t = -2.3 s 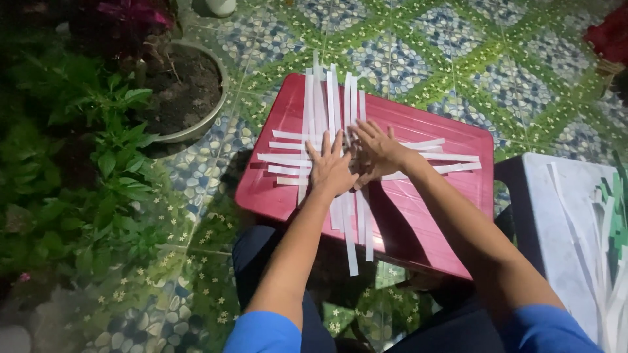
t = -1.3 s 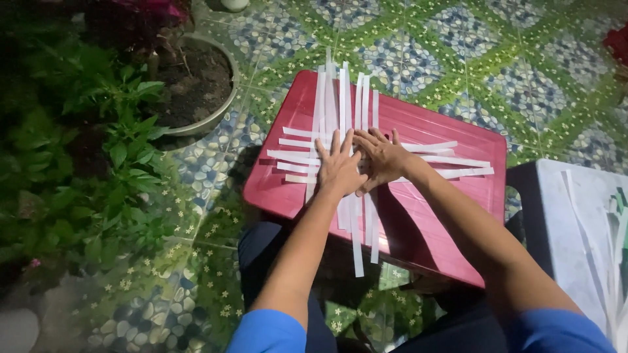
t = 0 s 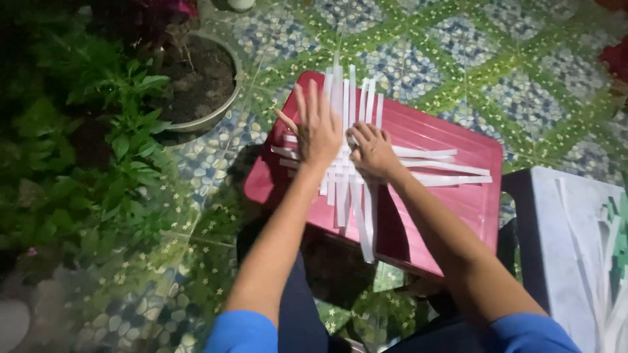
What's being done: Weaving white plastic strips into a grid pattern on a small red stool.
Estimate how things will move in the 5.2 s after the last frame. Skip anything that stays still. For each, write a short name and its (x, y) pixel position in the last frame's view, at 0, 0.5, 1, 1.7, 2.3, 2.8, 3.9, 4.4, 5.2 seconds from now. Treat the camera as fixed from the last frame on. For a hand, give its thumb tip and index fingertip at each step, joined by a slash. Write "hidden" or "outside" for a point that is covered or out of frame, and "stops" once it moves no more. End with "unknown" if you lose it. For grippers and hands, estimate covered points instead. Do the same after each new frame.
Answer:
left hand: (333, 113)/(326, 90) (315, 150)/(307, 134) (312, 141)/(311, 128) (315, 148)/(312, 129) (312, 144)/(308, 131) (312, 152)/(309, 131) stops
right hand: (354, 153)/(348, 131) (355, 148)/(349, 137) (354, 145)/(350, 137) (345, 151)/(348, 134) (344, 150)/(348, 137) (345, 151)/(349, 142) (345, 150)/(349, 145) (347, 150)/(348, 145) (349, 183)/(345, 176)

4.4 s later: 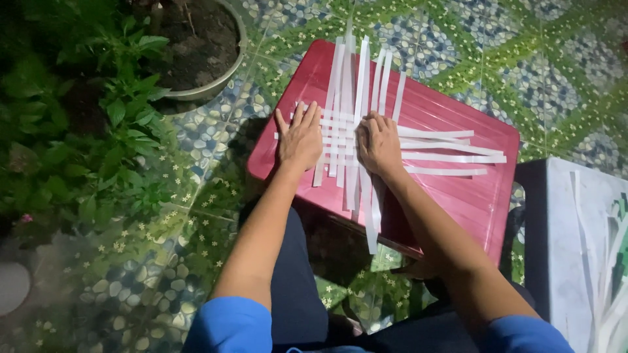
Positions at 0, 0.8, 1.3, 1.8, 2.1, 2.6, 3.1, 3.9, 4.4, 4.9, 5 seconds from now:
left hand: (318, 129)/(320, 110) (318, 130)/(320, 110) (393, 206)/(384, 171) (373, 213)/(354, 186) (375, 213)/(355, 184) (376, 214)/(358, 179) (378, 214)/(361, 181) (377, 217)/(359, 182) (349, 224)/(343, 210) stops
right hand: (359, 131)/(360, 126) (359, 166)/(355, 159) (362, 169)/(362, 163) (358, 168)/(356, 158) (360, 169)/(359, 149) (357, 168)/(355, 153) (358, 170)/(354, 155) (356, 169)/(355, 155) (355, 168)/(316, 127) (354, 164)/(323, 133) (355, 163)/(324, 133)

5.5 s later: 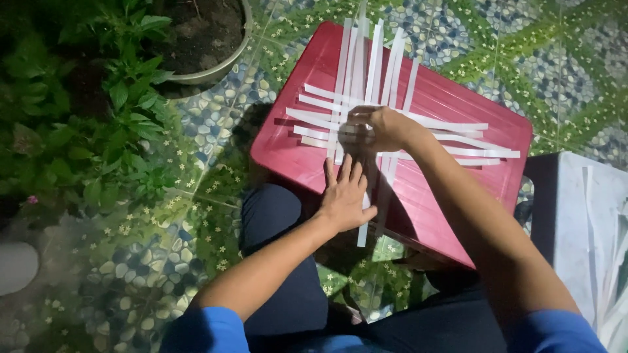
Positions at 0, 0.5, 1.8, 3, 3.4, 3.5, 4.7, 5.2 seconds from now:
left hand: (371, 209)/(363, 177) (376, 207)/(365, 170) (383, 206)/(365, 167) (380, 206)/(364, 171) (376, 207)/(364, 175) (376, 207)/(364, 175) (375, 209)/(364, 171) (353, 210)/(349, 191)
right hand: (367, 149)/(349, 125) (368, 146)/(352, 125) (370, 150)/(369, 141) (371, 149)/(361, 120) (362, 149)/(358, 117) (366, 147)/(358, 117) (368, 148)/(364, 105) (349, 153)/(322, 113)

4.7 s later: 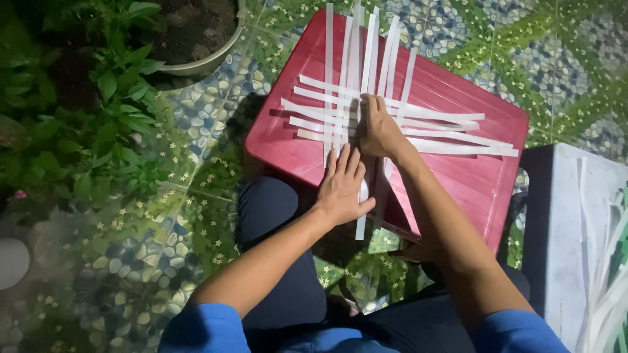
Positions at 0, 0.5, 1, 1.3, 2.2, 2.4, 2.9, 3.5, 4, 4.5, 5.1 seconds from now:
left hand: (372, 201)/(361, 164) (350, 203)/(346, 184) (351, 203)/(348, 181) (364, 120)/(359, 113) (321, 107)/(320, 85) (324, 106)/(319, 83) (325, 106)/(322, 83) (328, 108)/(332, 86) (329, 109)/(334, 88) (336, 89)/(320, 75) (325, 98)/(329, 79)
right hand: (364, 140)/(361, 96) (345, 145)/(318, 104) (334, 154)/(319, 107) (338, 143)/(321, 109) (325, 156)/(323, 89) (328, 156)/(325, 93) (329, 154)/(332, 96) (327, 164)/(334, 98) (326, 167)/(336, 100) (328, 167)/(338, 97) (324, 156)/(331, 82)

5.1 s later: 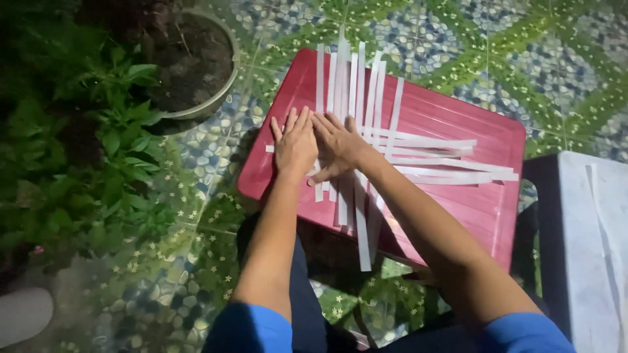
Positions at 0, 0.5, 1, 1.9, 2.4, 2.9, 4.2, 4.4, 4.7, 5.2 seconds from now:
left hand: (308, 132)/(311, 113) (313, 135)/(320, 113) (322, 137)/(329, 114) (319, 136)/(327, 114) stops
right hand: (309, 190)/(310, 118) (311, 184)/(320, 120) (326, 185)/(332, 121) (337, 184)/(347, 123) (341, 186)/(347, 127) (347, 188)/(353, 132) (373, 188)/(377, 136) (383, 189)/(387, 133) (376, 187)/(385, 133) (383, 193)/(382, 136)

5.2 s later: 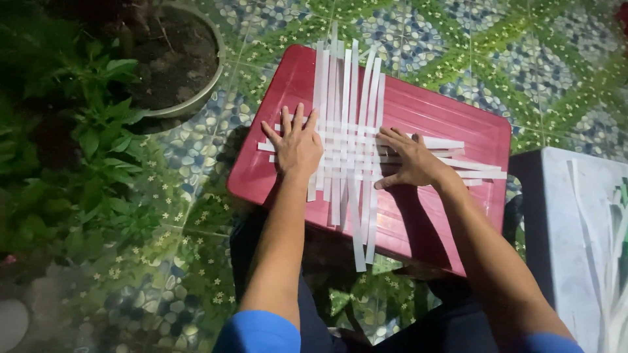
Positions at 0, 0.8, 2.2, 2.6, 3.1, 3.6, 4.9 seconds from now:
left hand: (311, 134)/(316, 112) (309, 133)/(306, 121) (308, 135)/(306, 122) (306, 133)/(305, 121) (305, 129)/(305, 109) (306, 133)/(308, 128) (326, 143)/(309, 123)
right hand: (377, 192)/(375, 135) (354, 137)/(362, 123) (347, 142)/(349, 128) (348, 140)/(349, 130) (346, 139)/(351, 130) (344, 186)/(345, 132) (337, 183)/(342, 133)

